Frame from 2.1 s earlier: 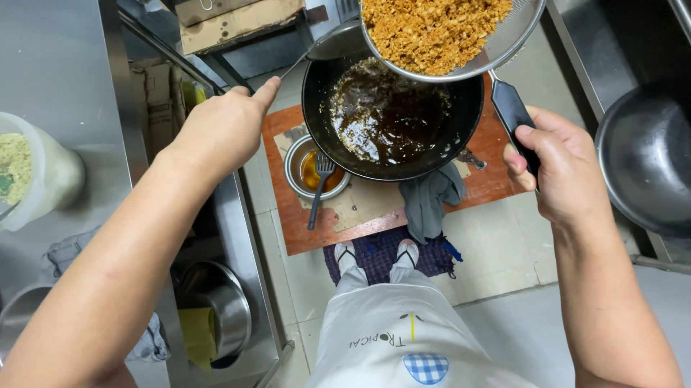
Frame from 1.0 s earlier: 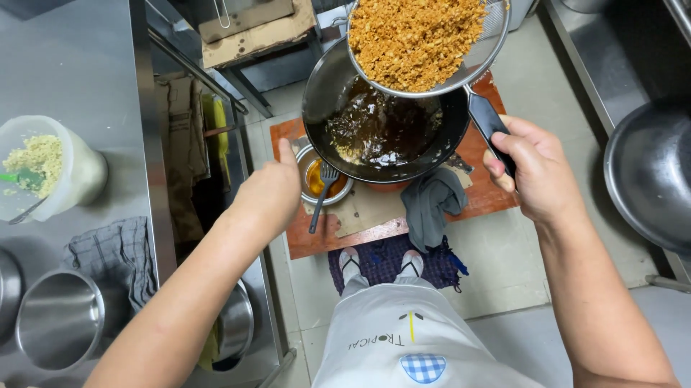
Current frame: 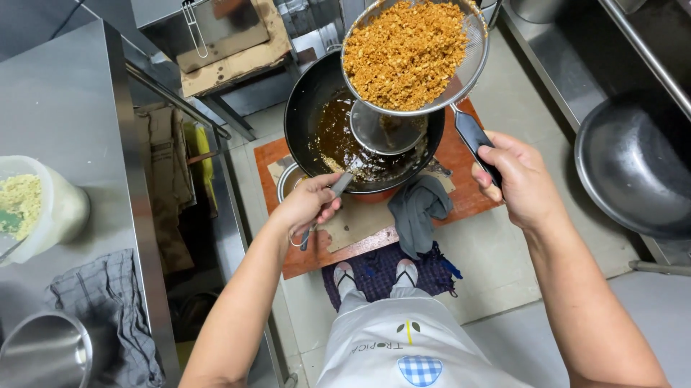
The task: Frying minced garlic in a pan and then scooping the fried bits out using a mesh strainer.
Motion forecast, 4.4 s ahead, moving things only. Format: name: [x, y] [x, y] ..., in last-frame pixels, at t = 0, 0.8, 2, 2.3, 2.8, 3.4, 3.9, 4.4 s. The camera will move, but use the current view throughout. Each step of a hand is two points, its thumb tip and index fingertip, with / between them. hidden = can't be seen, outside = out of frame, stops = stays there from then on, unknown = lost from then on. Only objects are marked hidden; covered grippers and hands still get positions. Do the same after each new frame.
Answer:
black-handled mesh strainer with fried garlic: [416, 58] [404, 64] [413, 64] [405, 65] [396, 70] [419, 62] [411, 59] [399, 59]
flat fine-mesh skimmer with wire handle: [387, 129] [313, 83] [373, 127] [339, 98] [311, 106] [382, 137] [340, 97] [309, 79]
left hand: [333, 194]/[340, 176] [225, 152]/[260, 112] [327, 186]/[334, 166] [300, 178]/[306, 151] [229, 184]/[259, 144] [322, 203]/[337, 184] [312, 185]/[315, 156] [283, 186]/[281, 147]
right hand: [484, 151]/[466, 136] [472, 157]/[453, 156] [478, 162]/[459, 158] [471, 157]/[451, 157] [464, 162]/[446, 161] [483, 163]/[462, 155] [476, 160]/[456, 156] [466, 156]/[449, 141]

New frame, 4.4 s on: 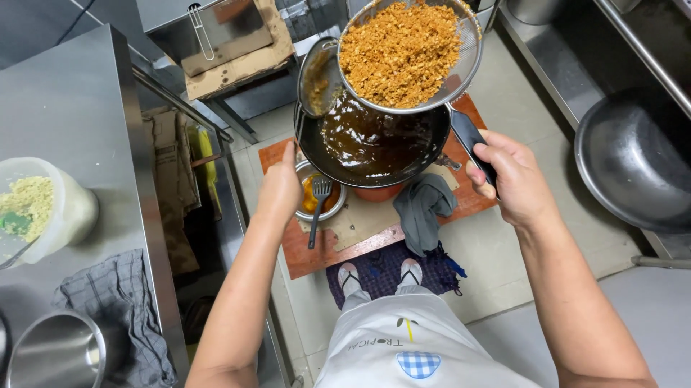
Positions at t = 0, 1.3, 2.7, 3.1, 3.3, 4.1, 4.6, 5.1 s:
black-handled mesh strainer with fried garlic: [410, 55] [414, 59] [430, 75] [419, 104] [401, 110] [371, 136] [383, 108] [383, 80]
flat fine-mesh skimmer with wire handle: [318, 78] [329, 58] [362, 117] [312, 71] [363, 65] [382, 92] [386, 39] [271, 29]
left hand: [294, 183]/[291, 146] [270, 167]/[287, 122] [302, 202]/[308, 184] [283, 202]/[281, 174] [314, 206]/[315, 180] [337, 210]/[342, 185] [328, 198]/[327, 169] [290, 209]/[277, 177]
right hand: [478, 148]/[460, 134] [481, 153]/[460, 150] [481, 164]/[471, 150] [455, 186]/[448, 171] [438, 187]/[432, 173] [418, 186]/[410, 171] [427, 180]/[419, 164] [424, 173]/[416, 157]

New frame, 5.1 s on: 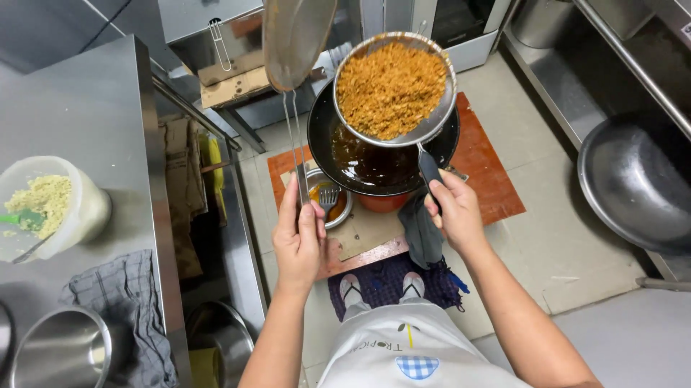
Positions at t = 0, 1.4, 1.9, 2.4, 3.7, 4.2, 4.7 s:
black-handled mesh strainer with fried garlic: [395, 93] [398, 102] [392, 102] [393, 85] [446, 67] [382, 99] [370, 128]
flat fine-mesh skimmer with wire handle: [296, 41] [354, 47] [305, 48] [343, 48] [263, 103] [269, 134] [268, 172]
left hand: [304, 210]/[293, 179] [331, 203]/[325, 170] [320, 204]/[308, 174] [338, 206]/[330, 175] [301, 237]/[290, 208] [295, 246]/[287, 221] [290, 268]/[284, 246]
right hand: [432, 182]/[425, 167] [431, 179]/[421, 170] [425, 180]/[412, 175] [442, 172]/[434, 163] [469, 158]/[458, 143] [428, 177]/[420, 167] [409, 185]/[404, 178]

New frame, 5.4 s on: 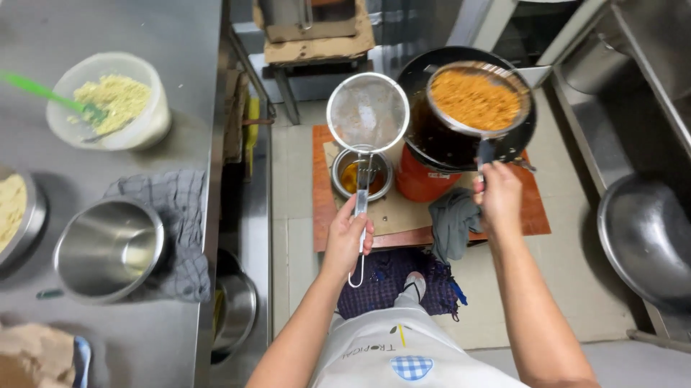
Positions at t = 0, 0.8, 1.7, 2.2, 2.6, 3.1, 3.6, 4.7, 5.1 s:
black-handled mesh strainer with fried garlic: [478, 101] [442, 62] [96, 241] [116, 240] [110, 230] stops
flat fine-mesh skimmer with wire handle: [367, 113] [387, 105] outside outside [119, 182] [388, 78] [440, 44] [506, 88] [478, 39]
left hand: [365, 214]/[356, 191] [383, 173]/[394, 169] [106, 357]/[74, 350] [108, 350]/[79, 338] [197, 291]/[180, 271] [364, 198]/[359, 174] [382, 134]/[390, 104] [435, 145]/[440, 132] [365, 77]/[406, 58]
right hand: [487, 164]/[482, 163] [465, 149]/[470, 160] [175, 269]/[172, 268] [189, 271]/[185, 273] [215, 266]/[223, 255] [395, 266]/[384, 264] [449, 270]/[435, 270] [454, 274]/[438, 273] [456, 283]/[440, 281]

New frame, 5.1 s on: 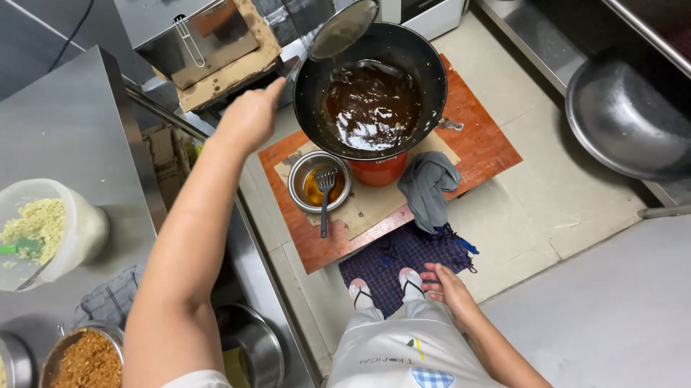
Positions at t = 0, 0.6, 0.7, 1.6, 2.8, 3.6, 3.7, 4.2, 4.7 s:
flat fine-mesh skimmer with wire handle: [342, 30] [329, 85] [337, 100] [384, 86] [373, 84] [333, 46] [330, 50] [342, 115] [389, 105]
left hand: [251, 117]/[283, 78] [243, 100]/[262, 94] [246, 116]/[269, 104] [324, 154]/[329, 137] [354, 148]/[357, 135] [248, 107]/[262, 97] [233, 102]/[258, 89] [260, 138]/[276, 124] [324, 164]/[338, 156]
right hand: [438, 264]/[425, 266] [446, 270]/[433, 271] [449, 270]/[435, 271] [448, 277]/[434, 278] [447, 278]/[433, 279] [448, 283]/[433, 283] [447, 285]/[431, 285] [439, 289]/[423, 288] [440, 245]/[425, 249]

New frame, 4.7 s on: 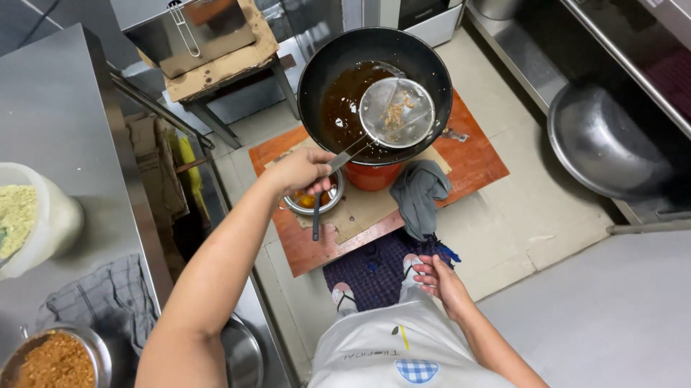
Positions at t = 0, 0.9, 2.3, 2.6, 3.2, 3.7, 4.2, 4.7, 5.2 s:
flat fine-mesh skimmer with wire handle: [396, 113] [345, 68] [417, 77] [397, 83] [363, 66] [356, 54] [409, 71] [342, 39] [343, 79]
left hand: [326, 169]/[341, 161] [322, 158]/[319, 140] [370, 171]/[367, 156] [361, 170]/[357, 158] [332, 158]/[329, 143] [314, 135]/[316, 114] [336, 128]/[346, 119] [251, 124]/[275, 84] [259, 123]/[274, 109]
right hand: [435, 255]/[419, 259] [480, 226]/[464, 234] [472, 233]/[455, 241] [470, 233]/[453, 240] [472, 234]/[454, 241] [474, 235]/[457, 242] [473, 233]/[456, 240] [471, 235]/[454, 241] [468, 235]/[450, 243]

